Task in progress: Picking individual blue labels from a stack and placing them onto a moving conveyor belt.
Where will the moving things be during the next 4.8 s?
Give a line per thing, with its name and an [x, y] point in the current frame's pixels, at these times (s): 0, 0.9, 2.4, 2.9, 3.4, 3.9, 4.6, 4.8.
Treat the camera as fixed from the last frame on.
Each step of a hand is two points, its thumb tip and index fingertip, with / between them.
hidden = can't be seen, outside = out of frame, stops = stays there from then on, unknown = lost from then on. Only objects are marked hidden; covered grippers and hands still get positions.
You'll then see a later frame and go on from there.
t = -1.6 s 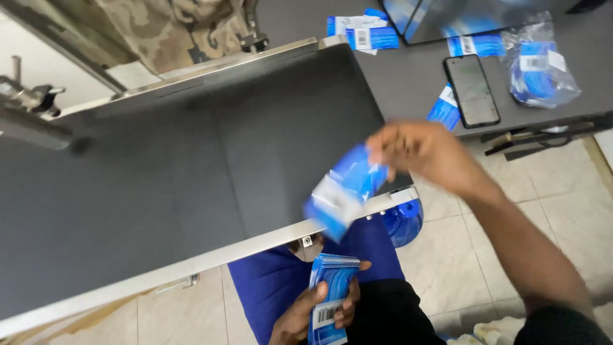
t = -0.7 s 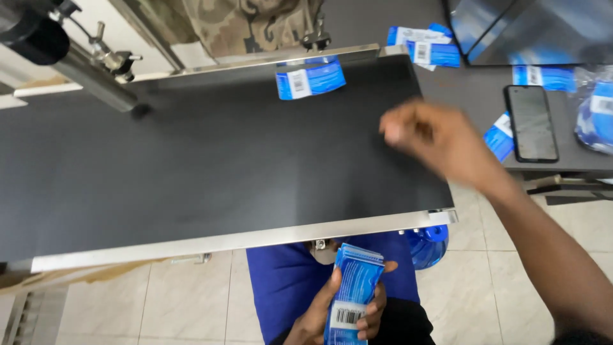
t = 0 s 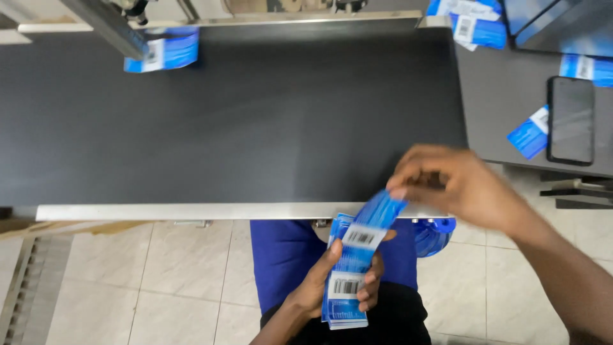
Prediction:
stack of blue labels: [347, 278] [346, 275] [341, 283] [333, 291] [332, 283] [337, 281] [330, 286] [325, 287]
blue barcode label: [370, 226] [362, 41] [362, 41] hidden hidden hidden hidden hidden
blue barcode label: hidden hidden [383, 210] [427, 40] [14, 51] stops
blue barcode label: hidden hidden hidden [347, 237] [345, 232] [355, 225] [407, 68] [418, 37]
left hand: [341, 243]/[392, 236] [336, 247]/[386, 240] [336, 252]/[382, 237] [327, 260]/[370, 243] [326, 250]/[368, 234] [333, 250]/[374, 231] [327, 257]/[364, 239] [318, 259]/[359, 240]
right hand: [394, 195]/[388, 193] [435, 47]/[436, 38] [415, 169]/[400, 166] [455, 29]/[459, 16] [399, 118]/[393, 111] [378, 190]/[367, 187] [445, 48]/[446, 41] [454, 25]/[457, 11]

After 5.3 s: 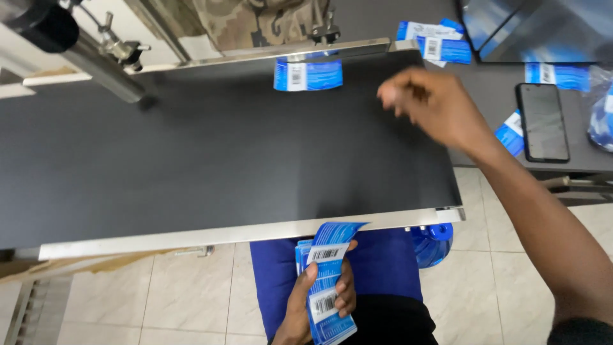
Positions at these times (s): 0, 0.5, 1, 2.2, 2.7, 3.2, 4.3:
stack of blue labels: [325, 295] [331, 295] [334, 297] [337, 295] [330, 297] [334, 298] [341, 294]
blue barcode label: [331, 249] [342, 240] [383, 76] [201, 92] [201, 92] hidden hidden
blue barcode label: hidden hidden hidden hidden hidden [334, 285] [378, 74]
left hand: [317, 264]/[355, 243] [324, 266]/[360, 243] [330, 273]/[366, 255] [326, 269]/[357, 278] [320, 271]/[347, 279] [316, 271]/[354, 291] [330, 270]/[372, 254]
right hand: [387, 92]/[383, 95] [358, 209]/[352, 205] [412, 58]/[415, 34] [340, 247]/[331, 241] [337, 271]/[328, 256] [333, 250]/[329, 247] [406, 62]/[408, 41]

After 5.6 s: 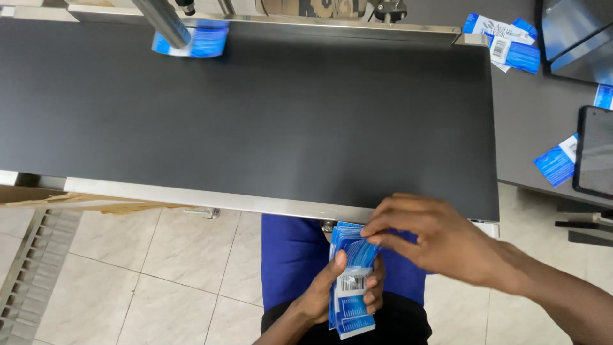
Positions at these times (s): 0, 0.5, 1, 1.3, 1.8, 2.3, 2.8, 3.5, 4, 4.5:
blue barcode label: [355, 271] [409, 145] [448, 56] [435, 56] [316, 48] [316, 48] [316, 48] hidden hidden hidden
blue barcode label: hidden hidden hidden hidden hidden [353, 267] [417, 114] [421, 54] stops
left hand: [343, 253]/[379, 268] [344, 255]/[391, 244] [338, 249]/[387, 242] [342, 249]/[391, 241] [337, 238]/[375, 252] [336, 245]/[376, 265] [342, 249]/[395, 244] [338, 246]/[390, 241] [341, 242]/[377, 264] [342, 249]/[391, 251]
right hand: [371, 241]/[363, 238] [447, 119]/[445, 108] [481, 51]/[487, 37] [473, 48]/[472, 45] [373, 232]/[370, 215] [373, 234]/[369, 234] [460, 100]/[462, 94] [478, 58]/[475, 57] [367, 244]/[362, 232] [382, 235]/[374, 233]

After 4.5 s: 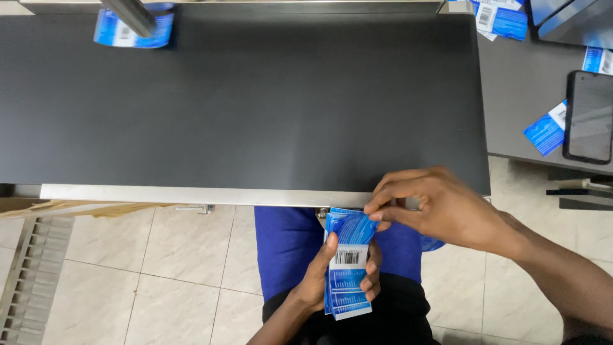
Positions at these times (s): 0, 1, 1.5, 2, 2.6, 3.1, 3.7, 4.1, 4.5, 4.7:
blue barcode label: [351, 248] [428, 26] [338, 26] [338, 26] [338, 26] hidden hidden hidden hidden hidden
blue barcode label: hidden hidden hidden [348, 250] [371, 192] [424, 33] [356, 30] stops
blue barcode label: hidden hidden hidden hidden hidden hidden hidden [351, 256] [363, 216] [397, 138]
left hand: [334, 235]/[384, 232] [335, 236]/[386, 227] [335, 231]/[385, 223] [337, 239]/[371, 258] [334, 241]/[382, 227] [329, 238]/[377, 225] [330, 228]/[379, 217] [336, 234]/[374, 255] [334, 236]/[384, 226] [333, 235]/[383, 225]
right hand: [373, 218]/[365, 216] [464, 17]/[459, 12] [423, 96]/[420, 91] [361, 231]/[349, 214] [398, 162]/[394, 156] [457, 19]/[471, 1] [421, 87]/[426, 77] [361, 223]/[357, 220] [390, 189]/[373, 173] [436, 108]/[435, 100]

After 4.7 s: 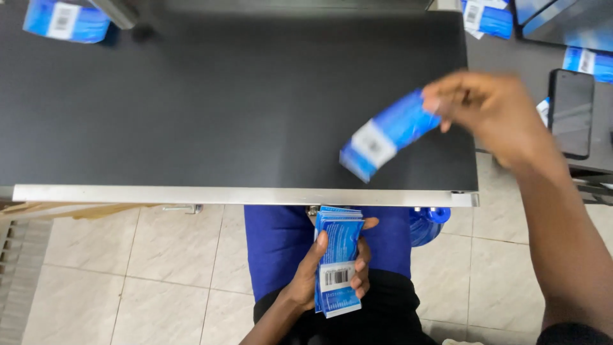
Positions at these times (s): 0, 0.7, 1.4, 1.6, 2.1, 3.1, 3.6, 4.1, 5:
blue barcode label: [388, 136] [415, 22] [217, 21] [217, 21] [217, 21] hidden hidden hidden hidden
blue barcode label: hidden hidden hidden hidden [339, 258] [413, 23] [299, 15] [299, 15] hidden
blue barcode label: hidden hidden hidden hidden hidden hidden hidden [343, 252] [386, 23]
left hand: [325, 234]/[375, 223] [319, 232]/[368, 220] [329, 241]/[363, 258] [327, 242]/[361, 263] [332, 245]/[365, 260] [325, 243]/[371, 225] [322, 234]/[355, 247] [328, 239]/[360, 245] [327, 242]/[373, 228]
right hand: [426, 106]/[424, 97] [453, 14]/[447, 10] [345, 228]/[338, 219] [345, 225]/[341, 224] [355, 226]/[351, 226] [446, 13]/[445, 7] [346, 229]/[342, 205] [359, 225]/[354, 226] [445, 7]/[446, 4]

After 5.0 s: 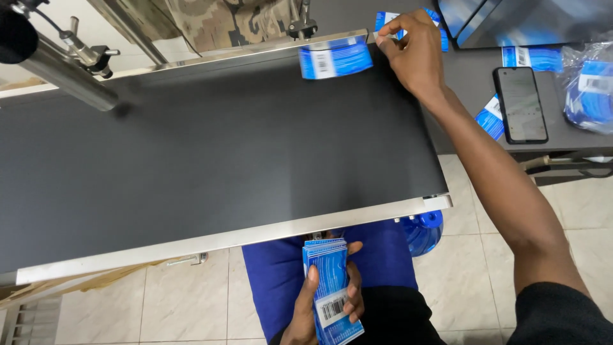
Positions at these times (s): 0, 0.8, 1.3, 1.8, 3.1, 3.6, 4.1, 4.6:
blue barcode label: hidden [316, 287] [331, 189] [360, 59] [114, 105] [114, 105] hidden hidden
blue barcode label: hidden hidden hidden hidden [327, 285] [333, 213] [363, 56] [318, 65]
left hand: [315, 267]/[359, 246] [309, 267]/[345, 275] [311, 269]/[355, 244] [309, 273]/[352, 248] [311, 268]/[347, 274] [313, 271]/[357, 246] [309, 270]/[353, 247] [308, 266]/[352, 244]
right hand: [382, 39]/[382, 36] [326, 253]/[320, 254] [356, 153]/[353, 151] [388, 43]/[381, 40] [327, 258]/[318, 249] [349, 182]/[345, 174] [388, 43]/[386, 30] [376, 49]/[378, 45]

